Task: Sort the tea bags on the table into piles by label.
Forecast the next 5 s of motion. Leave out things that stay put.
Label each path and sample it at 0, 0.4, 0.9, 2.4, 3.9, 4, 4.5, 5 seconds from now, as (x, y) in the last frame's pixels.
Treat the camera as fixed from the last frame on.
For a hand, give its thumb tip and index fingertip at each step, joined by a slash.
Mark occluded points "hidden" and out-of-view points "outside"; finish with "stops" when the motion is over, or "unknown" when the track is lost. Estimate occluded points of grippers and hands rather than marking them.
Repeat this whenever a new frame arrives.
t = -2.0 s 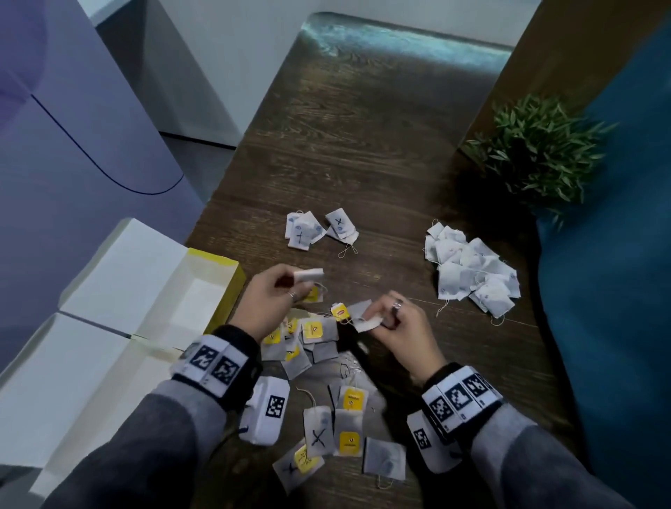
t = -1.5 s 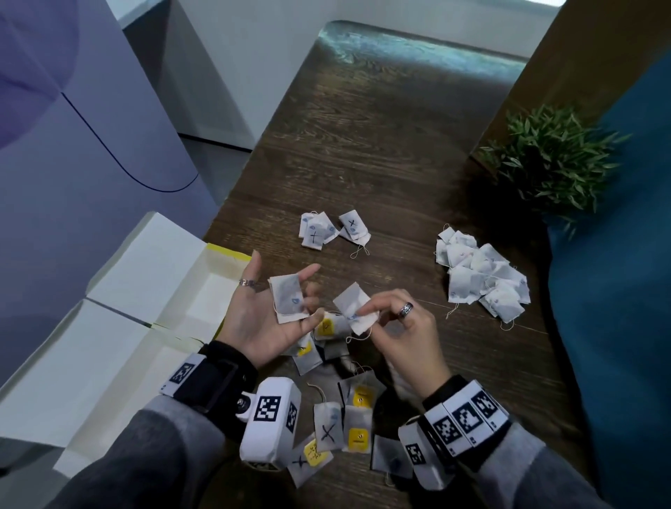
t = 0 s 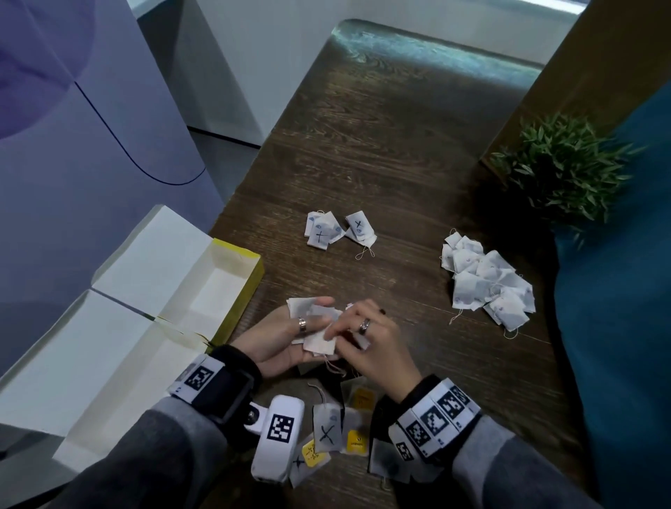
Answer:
white tea bag with blue mark: (301, 310) (259, 302) (247, 314) (281, 289) hidden hidden hidden hidden
white tea bag with blue mark: (321, 338) (275, 324) (260, 336) (286, 325) hidden hidden hidden hidden
white tea bag marked X: hidden (353, 313) (330, 325) (355, 281) (376, 252) stops
bunch of marked tea bags with yellow tags: hidden hidden (289, 330) hidden (305, 316) (305, 320) (278, 309) (285, 322)
left hand: (331, 317)/(338, 303) (285, 318)/(290, 299) (271, 323)/(278, 314) (308, 292)/(317, 299) (310, 330)/(296, 297) (309, 335)/(302, 296) (281, 304)/(296, 295) (287, 295)/(312, 298)
right hand: (338, 330)/(329, 334) (348, 317)/(355, 294) (320, 329)/(328, 311) (365, 278)/(356, 273) (326, 314)/(330, 298) (325, 337)/(329, 304) (348, 320)/(347, 319) (331, 321)/(330, 322)

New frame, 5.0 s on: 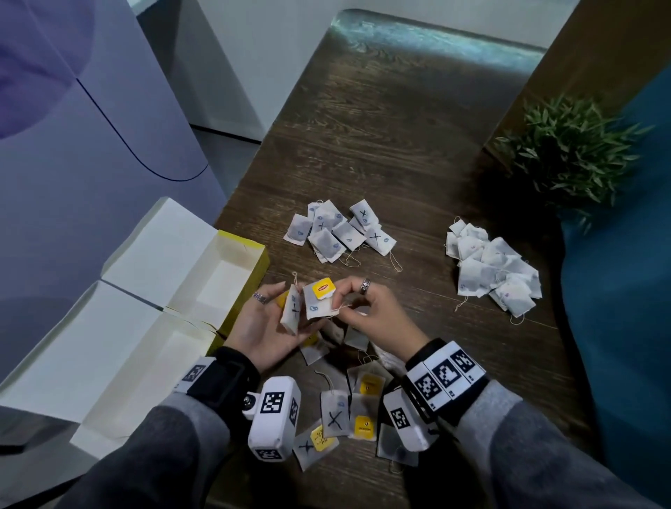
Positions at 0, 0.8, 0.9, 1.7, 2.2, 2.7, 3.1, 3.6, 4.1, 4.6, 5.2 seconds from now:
bunch of marked tea bags with yellow tags: (290, 310) (278, 319) (278, 325) (284, 332) (287, 334) (297, 309) (366, 285) (496, 264) (387, 235) (370, 225) (369, 229)
tea bag with yellow tag: (356, 338) (356, 338) (356, 338) (356, 338) (356, 338) (356, 338) (356, 338) (356, 338) (356, 338) (359, 335) (312, 341)
left hand: (292, 284)/(317, 286) (283, 304)/(285, 292) (287, 312)/(287, 298) (297, 335)/(287, 317) (292, 325)/(297, 314) (307, 307)/(305, 279) (363, 269)/(364, 248) (440, 246)/(438, 242) (364, 340)/(363, 299) (365, 341)/(358, 327) (326, 344)/(331, 331)
right hand: (336, 308)/(335, 308) (325, 351)/(327, 312) (327, 358)/(325, 313) (305, 343)/(314, 344) (327, 313)/(323, 315) (339, 315)/(340, 314) (366, 291)/(361, 282) (486, 267)/(484, 263) (378, 241)/(385, 242) (370, 238)/(376, 216) (366, 419)/(358, 377)

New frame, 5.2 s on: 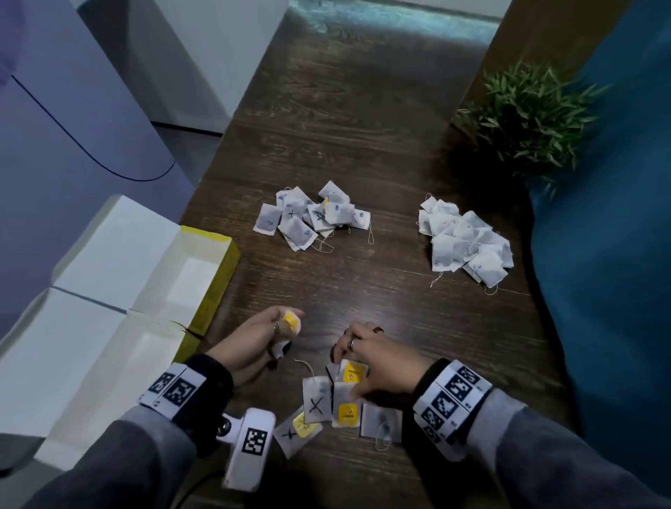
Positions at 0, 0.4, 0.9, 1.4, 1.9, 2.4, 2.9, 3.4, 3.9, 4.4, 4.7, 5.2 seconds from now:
tea bag with yellow tag: (347, 405) (346, 359) (319, 316) (300, 321) (300, 325) (304, 329) (311, 325) (314, 318) (311, 308) (314, 303) (308, 305) (297, 213)
small bunch of yellow-tagged tea bags: (351, 373) (357, 336) (362, 300) (359, 321) (354, 326) (365, 316) (361, 319) (355, 328) (372, 315) (349, 318) (378, 297) (354, 236)
tea bag with yellow tag: (287, 330) (306, 343) (287, 321) (276, 313) (276, 317) (281, 319) (289, 315) hidden hidden hidden hidden hidden
left hand: (301, 331)/(305, 317) (338, 359)/(329, 332) (308, 326)/(318, 314) (301, 323)/(310, 295) (301, 320)/(309, 301) (305, 325)/(313, 308) (312, 322)/(320, 306) (342, 325)/(348, 314) (330, 323)/(332, 304) (335, 320)/(337, 299) (306, 301)/(321, 292) (297, 217)/(297, 196)
right hand: (348, 401)/(338, 361) (347, 345)/(356, 334) (367, 310)/(369, 297) (354, 338)/(353, 309) (337, 326)/(342, 302) (378, 303)/(381, 302) (361, 329)/(367, 320) (357, 323)/(358, 325) (374, 328)/(376, 313) (338, 340)/(342, 315) (378, 301)/(383, 294) (360, 241)/(356, 228)

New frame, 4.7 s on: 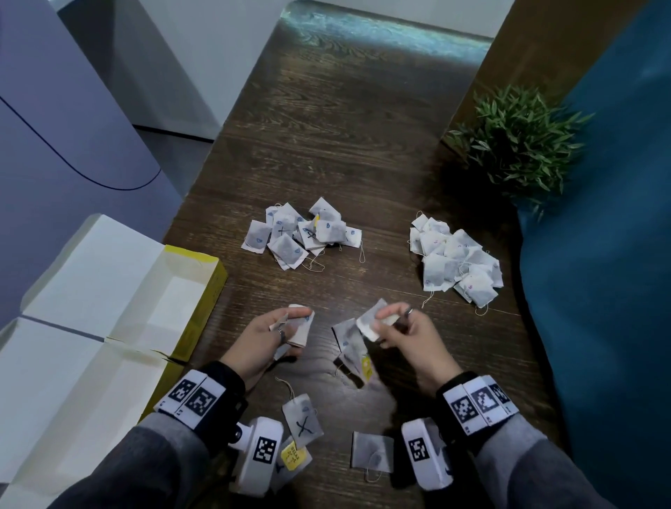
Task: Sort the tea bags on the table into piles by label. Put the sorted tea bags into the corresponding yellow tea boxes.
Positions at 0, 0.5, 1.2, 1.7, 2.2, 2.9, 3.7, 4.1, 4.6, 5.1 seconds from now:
white tea bag marked X: (302, 420) (302, 420) (302, 420) (302, 420) (302, 420) (302, 420) (320, 443) (335, 288) (303, 269) hidden
X-marked tea bag with yellow tag: (291, 463) (291, 463) (291, 463) (291, 463) (285, 468) (242, 395) (262, 338) (288, 269) (258, 235) hidden
plain white tea bag: (372, 452) (372, 452) (372, 452) (372, 452) (372, 452) (348, 386) (306, 416) (357, 272) hidden hidden
tea bag with yellow tag: (298, 329) (287, 232) hidden hidden hidden hidden hidden hidden hidden hidden
small bunch of yellow-tagged tea bags: (370, 322) (346, 257) (329, 244) hidden hidden hidden hidden hidden hidden hidden
tea bag with yellow tag: (354, 349) (354, 349) (353, 365) (329, 237) (329, 236) (329, 236) (329, 236) (329, 236) hidden hidden
left hand: (296, 325)/(312, 315) (287, 236)/(288, 215) (279, 327)/(293, 308) (294, 443)/(280, 401) (288, 461)/(293, 424) (257, 322)/(300, 339) (270, 326)/(271, 305) (291, 265)/(283, 253) (262, 252)/(258, 229) (99, 267)/(71, 227)
right hand: (370, 325)/(375, 317) (352, 262)/(348, 248) (350, 345)/(347, 339) (325, 248)/(331, 246) (373, 469)/(350, 432) (342, 383)/(337, 366) (312, 415)/(305, 410) (346, 277)/(356, 267) (303, 247)/(312, 233) (200, 266)/(224, 241)

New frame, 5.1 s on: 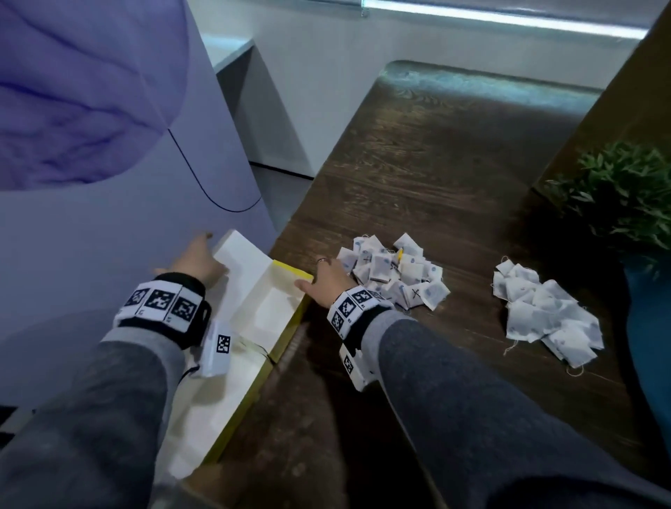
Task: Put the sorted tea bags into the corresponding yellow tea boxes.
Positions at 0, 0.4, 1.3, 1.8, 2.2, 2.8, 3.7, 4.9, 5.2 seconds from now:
yellow Lipton box labeled Green Tea: (267, 307) (300, 279) (459, 382) (464, 378) (457, 376) (461, 345) (446, 336) (459, 345) (459, 346)
handful of white tea bags: (574, 339) (574, 339) (574, 339) (574, 339) (574, 339) (568, 336) (479, 353) (443, 358) (443, 358)
left hand: (226, 270)/(211, 237) (278, 220)/(285, 205) (420, 328)/(432, 327) (424, 357)/(446, 354) (445, 325)/(436, 342) (424, 294)/(434, 291) (428, 291)/(430, 303) (419, 295)/(430, 306) (418, 298)/(434, 308)
right hand: (298, 281)/(317, 262) (342, 252)/(351, 256) (498, 387)/(497, 362) (488, 388)/(494, 361) (500, 377)/(500, 359) (545, 331)/(586, 317) (460, 342)/(462, 324) (529, 310)/(574, 291) (526, 314)/(545, 297)

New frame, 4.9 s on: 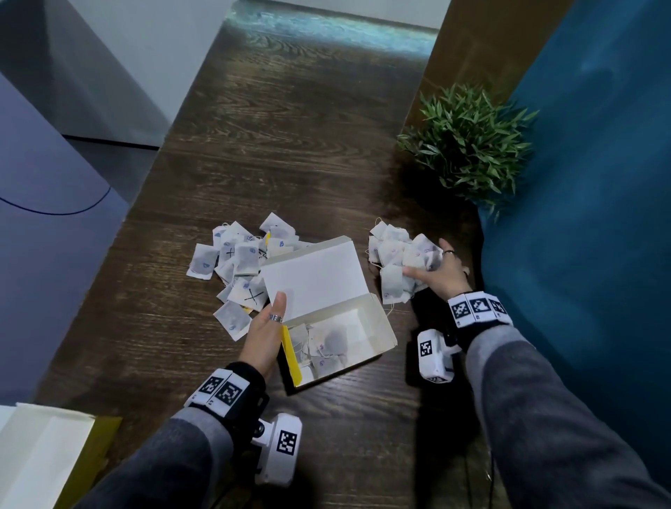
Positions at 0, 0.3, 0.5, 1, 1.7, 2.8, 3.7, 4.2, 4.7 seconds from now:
handful of white tea bags: (410, 268) (403, 272) (415, 278) (333, 328) (326, 347) (338, 344) hidden hidden hidden
handful of white tea bags: (390, 248) (390, 248) (390, 248) (390, 248) (390, 248) (396, 255) (352, 331) (339, 352) (336, 346)
right hand: (402, 271)/(439, 242) (401, 275)/(416, 253) (423, 269)/(427, 262) (331, 316)/(331, 305) (361, 345)/(359, 337) (387, 258)/(415, 224) (337, 321)/(348, 312) (357, 325)/(345, 318) (350, 343)/(345, 331)

